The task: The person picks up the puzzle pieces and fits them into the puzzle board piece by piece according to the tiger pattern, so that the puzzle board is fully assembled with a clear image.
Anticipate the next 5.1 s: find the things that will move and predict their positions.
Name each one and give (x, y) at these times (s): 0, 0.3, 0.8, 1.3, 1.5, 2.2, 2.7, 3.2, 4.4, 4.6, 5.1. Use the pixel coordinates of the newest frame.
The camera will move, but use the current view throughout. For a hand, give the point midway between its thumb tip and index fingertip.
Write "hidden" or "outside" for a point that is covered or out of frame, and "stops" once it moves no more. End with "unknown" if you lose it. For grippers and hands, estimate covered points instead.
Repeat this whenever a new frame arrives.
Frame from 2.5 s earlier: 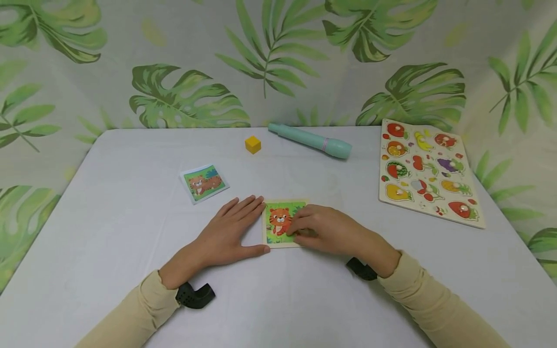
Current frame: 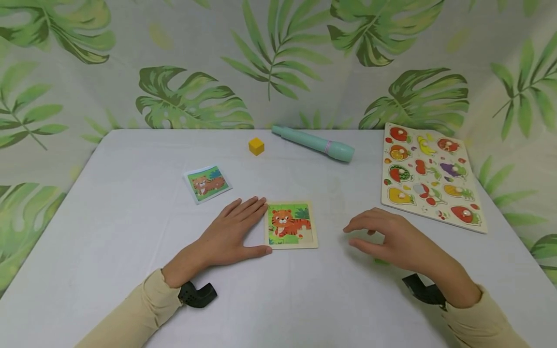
orange and green tiger puzzle piece: hidden (381, 255) (381, 255) (381, 255) (381, 255) (381, 255) (381, 255) (380, 252) (374, 246) stops
right hand: (351, 239) (356, 240) (362, 241) (368, 242) (368, 245) (375, 246) (377, 248) (378, 249) (373, 248) stops

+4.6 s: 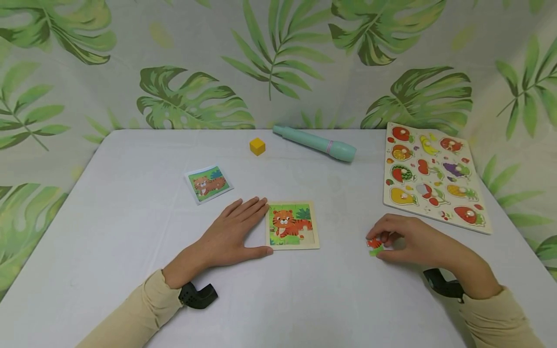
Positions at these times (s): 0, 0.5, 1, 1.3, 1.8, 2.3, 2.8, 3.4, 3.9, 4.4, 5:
orange and green tiger puzzle piece: (376, 246) (375, 246) (373, 245) (369, 243) (364, 241) (355, 234) (347, 228) (335, 224) (325, 226) (318, 228) (309, 233)
right hand: (374, 249) (373, 248) (372, 248) (369, 245) (365, 242) (357, 236) (348, 230) (337, 226) (327, 228) (320, 229) (311, 235)

